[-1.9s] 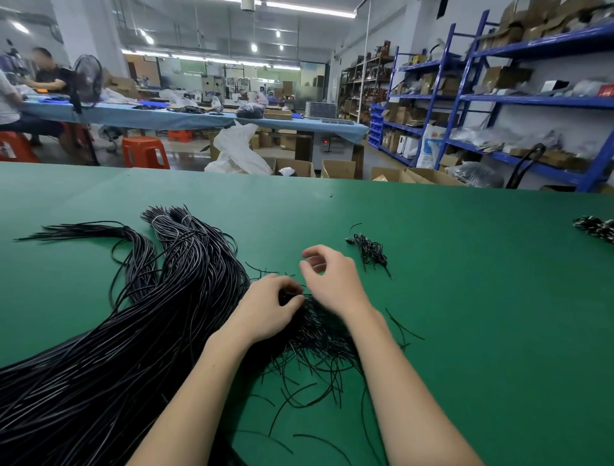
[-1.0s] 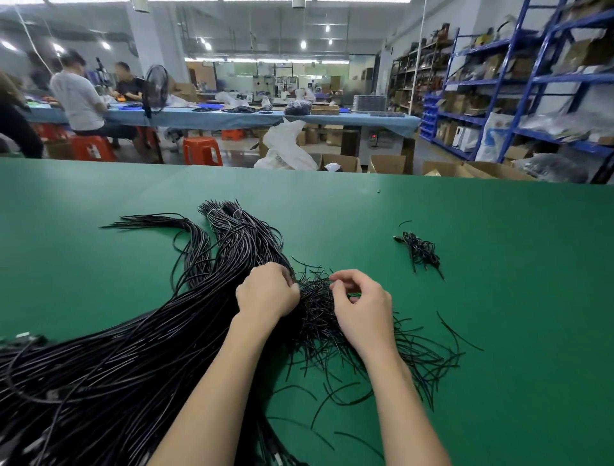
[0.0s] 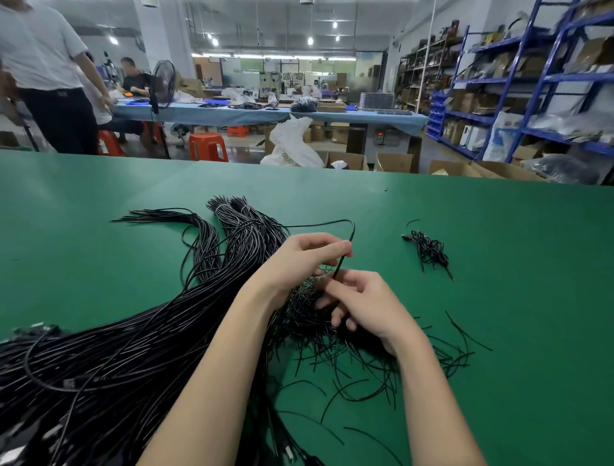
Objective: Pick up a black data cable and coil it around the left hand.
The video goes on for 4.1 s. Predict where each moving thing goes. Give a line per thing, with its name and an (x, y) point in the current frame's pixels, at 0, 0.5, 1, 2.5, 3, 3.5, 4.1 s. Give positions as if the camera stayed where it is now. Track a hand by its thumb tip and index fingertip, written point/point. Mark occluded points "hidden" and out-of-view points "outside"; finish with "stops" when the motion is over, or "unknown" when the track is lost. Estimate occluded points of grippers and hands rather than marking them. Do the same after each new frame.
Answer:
black USB data cable: (349, 231) (359, 254) (370, 244) (313, 276) (336, 271) (319, 249) (343, 276)
left hand: (350, 243)/(352, 254) (336, 261)/(340, 282) (320, 258)/(320, 222) (331, 212)/(389, 247) (360, 239)/(368, 254) (315, 207)/(358, 204) (359, 263)/(352, 277)
right hand: (321, 277)/(319, 284) (387, 251)/(378, 266) (348, 268)/(345, 268) (332, 292)/(342, 299) (355, 245)/(349, 259) (327, 254)/(332, 285) (357, 260)/(352, 271)

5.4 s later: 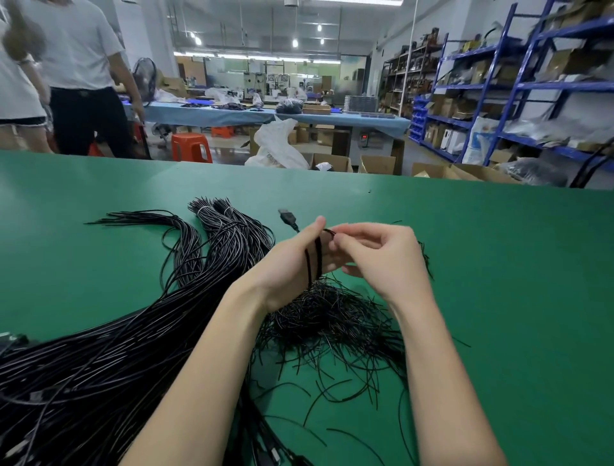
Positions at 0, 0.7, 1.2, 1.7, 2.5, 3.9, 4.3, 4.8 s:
black USB data cable: (316, 258) (322, 265) (330, 260) (337, 283) (336, 278) (350, 261) (348, 272) (331, 255)
left hand: (324, 219)/(359, 236) (332, 234)/(357, 234) (349, 251)/(370, 254) (358, 289)/(366, 306) (359, 274)/(362, 301) (355, 261)/(347, 275) (352, 271)/(358, 284) (328, 256)/(336, 268)
right hand: (336, 238)/(331, 236) (328, 277)/(336, 272) (338, 282)/(349, 286) (313, 255)/(320, 265) (330, 245)/(335, 275) (348, 244)/(351, 263) (350, 249)/(347, 261) (341, 315)/(348, 315)

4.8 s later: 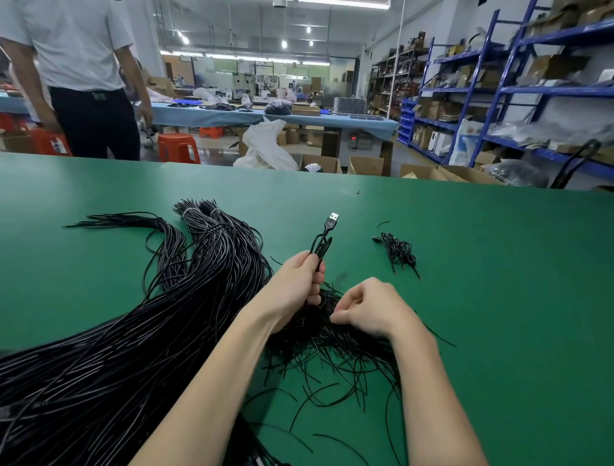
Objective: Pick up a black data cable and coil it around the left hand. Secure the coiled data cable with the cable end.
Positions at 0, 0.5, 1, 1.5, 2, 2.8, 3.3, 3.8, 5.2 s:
black USB data cable: (318, 258) (312, 257) (316, 258) (332, 266) (340, 260) (331, 263) (325, 265) (346, 326) (336, 280)
black twist tie: hidden (338, 288) (343, 262) (320, 255) (327, 254) (321, 261) (322, 265) hidden hidden
left hand: (315, 258)/(323, 271) (310, 253)/(317, 272) (316, 255)/(321, 273) (329, 262)/(327, 278) (333, 264)/(330, 279) (321, 248)/(318, 267) (327, 259)/(327, 267) (340, 318)/(340, 320) (345, 265)/(341, 270)
right hand: (329, 318)/(335, 317) (336, 287)/(336, 288) (344, 262)/(340, 258) (326, 262)/(330, 262) (334, 263)/(353, 258) (326, 268)/(329, 265) (326, 268)/(324, 267) (337, 321)/(335, 319) (342, 268)/(341, 270)

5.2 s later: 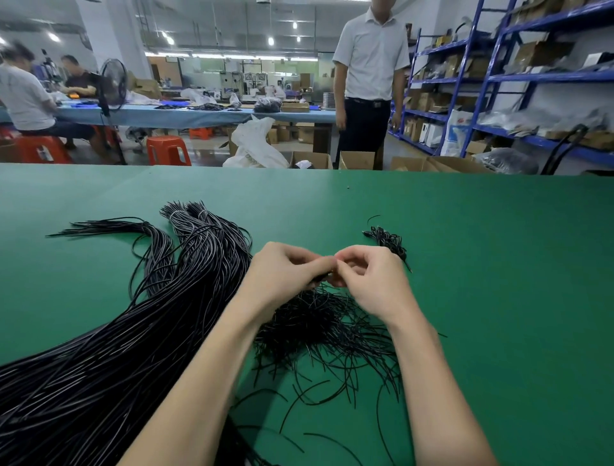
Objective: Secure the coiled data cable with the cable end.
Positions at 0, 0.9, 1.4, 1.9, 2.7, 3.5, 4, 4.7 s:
black USB data cable: (326, 276) (321, 253) (312, 253) (321, 262) (308, 253) (312, 265) (310, 264) (306, 257)
black twist tie: hidden (323, 257) (316, 255) (324, 267) (314, 251) (316, 268) (312, 266) (310, 258)
left hand: (334, 260)/(331, 266) (327, 263)/(321, 251) (317, 259)/(316, 254) (320, 271)/(317, 261) (311, 258)/(314, 258) (310, 273)/(311, 263) (311, 269)/(307, 262) (307, 257)/(303, 253)
right hand: (332, 263)/(331, 265) (325, 256)/(324, 258) (321, 258)/(321, 254) (322, 272)/(318, 271) (321, 258)/(318, 250) (320, 278)/(321, 271) (316, 270)/(313, 268) (316, 263)/(315, 253)

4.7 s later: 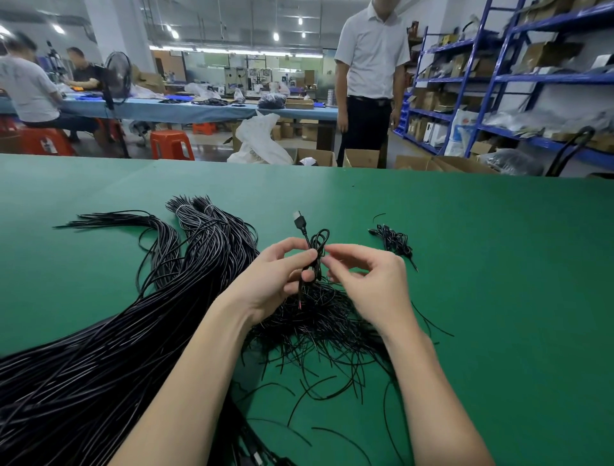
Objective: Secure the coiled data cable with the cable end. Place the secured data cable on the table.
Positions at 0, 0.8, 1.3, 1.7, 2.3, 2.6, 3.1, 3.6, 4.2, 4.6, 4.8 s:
black USB data cable: (316, 253) (319, 261) (319, 261) (324, 260) (325, 265) (354, 260) (377, 232) (377, 241) (379, 240) (375, 239) (381, 241)
left hand: (317, 254)/(312, 249) (321, 262)/(320, 255) (319, 261)/(319, 254) (323, 259)/(323, 249) (314, 262)/(319, 255) (316, 260)/(323, 260) (325, 277)/(329, 279) (324, 280)/(326, 283) stops
right hand: (325, 259)/(325, 249) (323, 277)/(325, 272) (327, 266)/(321, 267) (332, 257)/(324, 262) (320, 265)/(330, 245) (349, 260)/(364, 246) (375, 235)/(383, 230) (369, 248)/(383, 238) (377, 248)/(388, 239) (369, 240)/(376, 231) (333, 258)/(333, 260)

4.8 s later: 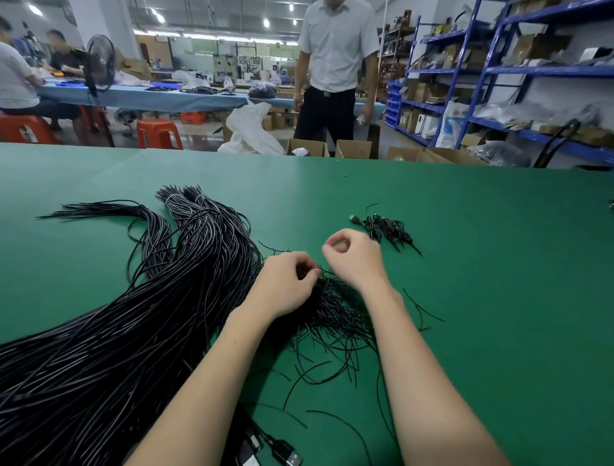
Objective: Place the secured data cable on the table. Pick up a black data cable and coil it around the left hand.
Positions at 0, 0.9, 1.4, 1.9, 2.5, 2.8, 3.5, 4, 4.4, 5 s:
black USB data cable: hidden hidden hidden (274, 238) (328, 230) (313, 229) (356, 232) (319, 243) (296, 262) (291, 262)
left hand: (316, 268)/(317, 272) (262, 239)/(257, 255) (252, 275)/(247, 274) (288, 253)/(288, 264) (322, 252)/(312, 273) (302, 248)/(305, 257) (328, 260)/(324, 266) (316, 232)/(308, 229) (283, 208)/(328, 224) (339, 247)/(350, 323)
right hand: (327, 247)/(327, 249) (315, 267)/(316, 271) (313, 269)/(313, 275) (313, 255)/(312, 262) (333, 241)/(325, 249) (315, 244)/(309, 257) (337, 242)/(337, 249) (320, 253)/(313, 252) (302, 265)/(297, 277) (318, 279)/(312, 282)

